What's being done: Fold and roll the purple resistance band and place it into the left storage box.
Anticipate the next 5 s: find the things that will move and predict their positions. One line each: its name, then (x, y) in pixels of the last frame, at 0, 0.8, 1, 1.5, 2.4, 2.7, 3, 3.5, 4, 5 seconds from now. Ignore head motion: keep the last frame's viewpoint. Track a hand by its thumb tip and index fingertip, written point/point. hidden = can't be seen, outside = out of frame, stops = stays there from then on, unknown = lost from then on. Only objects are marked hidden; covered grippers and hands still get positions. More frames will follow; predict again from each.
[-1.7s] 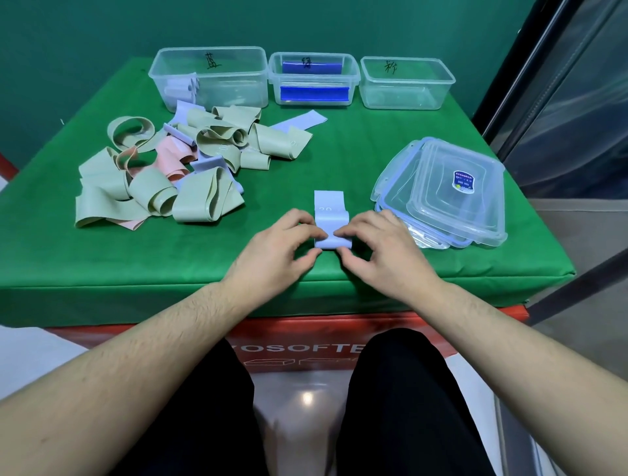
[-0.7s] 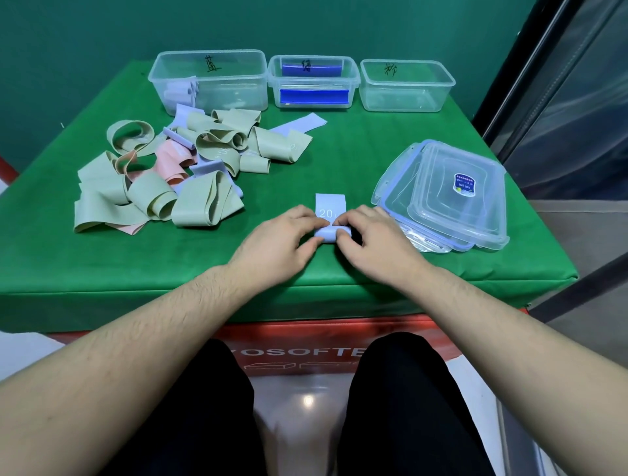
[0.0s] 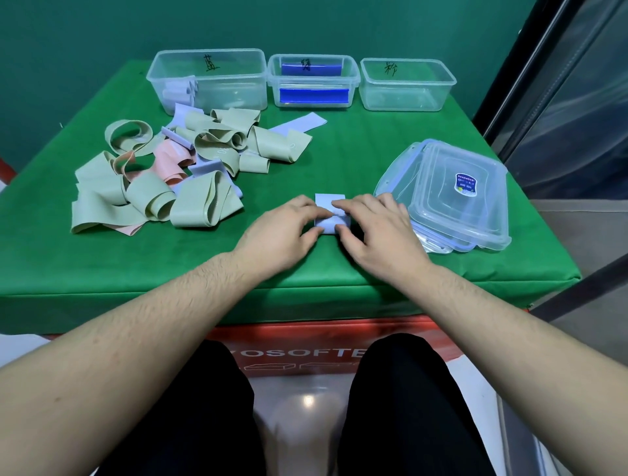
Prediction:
purple resistance band: (331, 218) (332, 218) (334, 241) (335, 241) (334, 229) (334, 219) (335, 189) (327, 146) (268, 92) (246, 64)
left hand: (322, 226)/(330, 211) (325, 224)/(329, 211) (320, 241)/(325, 231) (324, 239)/(328, 227) (325, 233)/(332, 211) (320, 215)/(325, 195) (307, 179)/(326, 185) (297, 134)/(327, 148) (290, 117)/(292, 109) (243, 73)/(238, 63)
right hand: (340, 224)/(336, 208) (342, 227)/(338, 214) (346, 241)/(344, 234) (337, 253)/(343, 236) (340, 237)/(339, 218) (341, 218)/(336, 195) (321, 192)/(332, 173) (291, 147)/(319, 143) (275, 111)/(261, 67) (254, 68)/(255, 58)

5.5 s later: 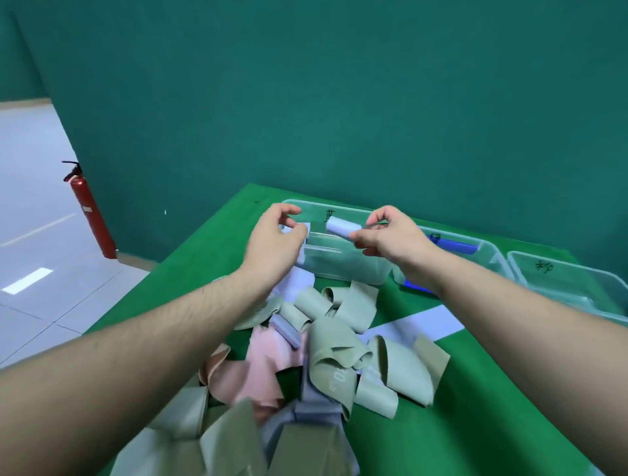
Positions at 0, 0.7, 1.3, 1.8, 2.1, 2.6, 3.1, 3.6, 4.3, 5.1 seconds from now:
purple resistance band: (343, 228) (319, 232) (322, 233) (319, 232) stops
left hand: (300, 224)/(300, 209) (275, 236)/(284, 238) (275, 236)/(282, 237) (277, 236)/(281, 236) (277, 236)/(281, 236) stops
right hand: (351, 237)/(369, 226) (327, 239)/(328, 235) (331, 238)/(333, 236) (327, 237)/(328, 238) (327, 238)/(329, 238) (326, 238)/(329, 239) (327, 233)/(330, 223) (322, 236)/(320, 231) (323, 232)/(326, 228) (320, 227)/(324, 223)

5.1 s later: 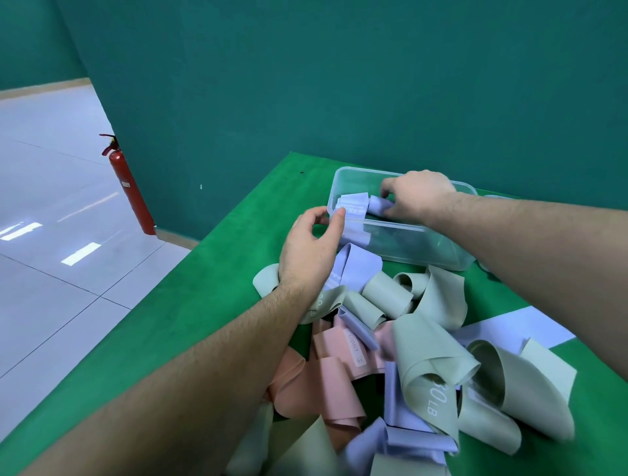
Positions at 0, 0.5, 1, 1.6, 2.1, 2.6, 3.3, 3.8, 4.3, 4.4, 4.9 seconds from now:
purple resistance band: (510, 328) (510, 328) (510, 328) (510, 328) (510, 328) (510, 328) (510, 328) (483, 321) (504, 334) (512, 330) outside
left hand: (339, 207)/(336, 213) (340, 208)/(336, 213) (340, 208)/(335, 214) (340, 209)/(335, 215) (341, 207)/(336, 213) (337, 206)/(329, 207) (411, 330)/(400, 322) (523, 425)/(511, 412) (545, 414)/(532, 391) (540, 418)/(525, 401) outside
right hand: (383, 200)/(386, 196) (387, 211)/(385, 198) (384, 208)/(391, 197) (390, 208)/(389, 202) (390, 210)/(391, 196) (397, 207)/(401, 195) (485, 296)/(504, 305) (523, 359)/(487, 321) (519, 337)/(532, 339) (549, 325)/(559, 335) outside

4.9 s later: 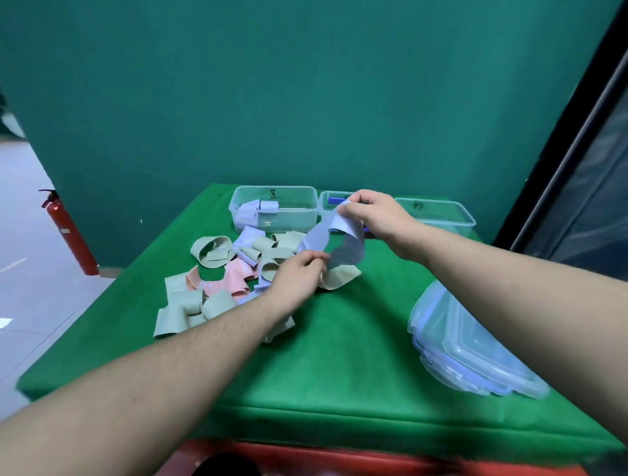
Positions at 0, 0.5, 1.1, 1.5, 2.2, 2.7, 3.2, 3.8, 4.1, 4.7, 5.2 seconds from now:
purple resistance band: (339, 231) (376, 337) (399, 360) (403, 387) (377, 367) (366, 349) (370, 347) (373, 341) (373, 331) stops
left hand: (318, 260)/(334, 256) (355, 296)/(342, 274) (399, 348)/(365, 324) (421, 326)/(411, 305) (370, 304)/(369, 303) (358, 282)/(353, 282) (360, 322)/(366, 317) (373, 414)/(372, 399) (374, 403)/(375, 397) (367, 380)/(367, 375) (370, 392)/(369, 380)
right hand: (339, 211)/(347, 212) (369, 252)/(360, 262) (400, 310)/(408, 314) (448, 289)/(413, 314) (373, 298)/(369, 306) (371, 286)/(374, 299) (376, 314)/(369, 309) (386, 417)/(382, 402) (384, 400)/(382, 394) (387, 385)/(383, 379) (384, 393)/(383, 383)

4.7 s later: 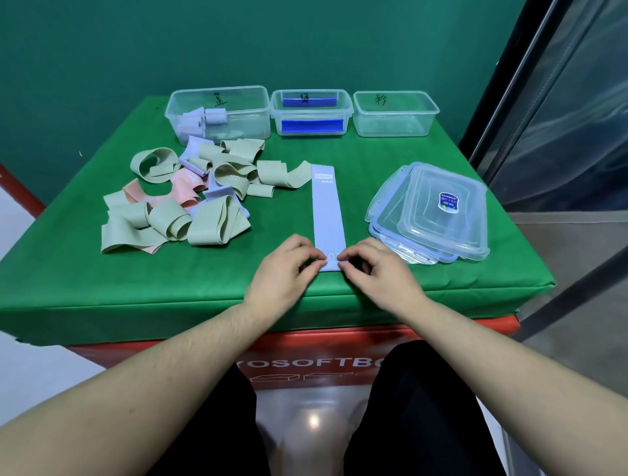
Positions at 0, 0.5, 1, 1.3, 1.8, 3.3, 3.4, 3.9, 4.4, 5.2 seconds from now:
left hand: (322, 262)/(323, 259) (327, 273)/(326, 264) (328, 265)/(326, 261) (321, 260)/(329, 256) (327, 266)/(326, 257) (323, 256)/(323, 250) (325, 260)/(324, 250) (325, 255)/(325, 250) (323, 256)/(324, 249) (321, 253)/(324, 244)
right hand: (343, 265)/(339, 261) (340, 272)/(339, 264) (341, 266)/(334, 258) (343, 263)/(336, 260) (341, 262)/(336, 256) (337, 255)/(336, 252) (335, 257)/(335, 250) (339, 258)/(336, 251) (336, 254)/(334, 247) (337, 256)/(336, 241)

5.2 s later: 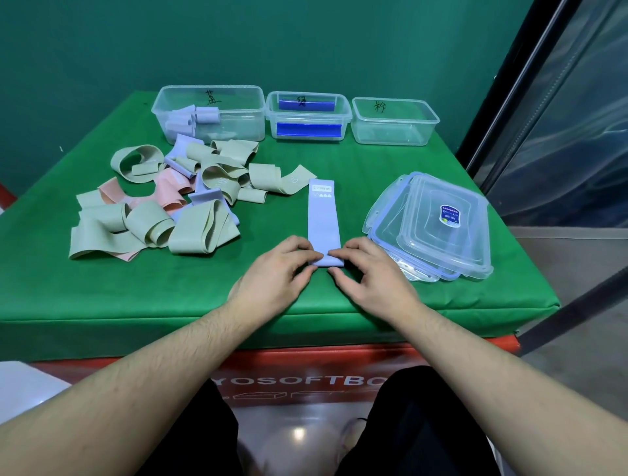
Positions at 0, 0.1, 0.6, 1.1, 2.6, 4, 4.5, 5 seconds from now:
purple resistance band: (324, 224) (324, 223) (325, 229) (326, 228) (324, 248) (323, 253) stops
left hand: (315, 266)/(319, 256) (314, 265)/(318, 254) (312, 266)/(317, 262) (316, 264)/(316, 254) (317, 285)/(318, 276) (312, 282)/(317, 269) (310, 290)/(315, 276) (313, 283)/(317, 272)
right hand: (333, 269)/(331, 252) (334, 268)/(331, 250) (336, 270)/(334, 263) (336, 266)/(335, 257) (336, 287)/(330, 273) (330, 286)/(326, 270) (324, 298)/(323, 282) (325, 286)/(323, 273)

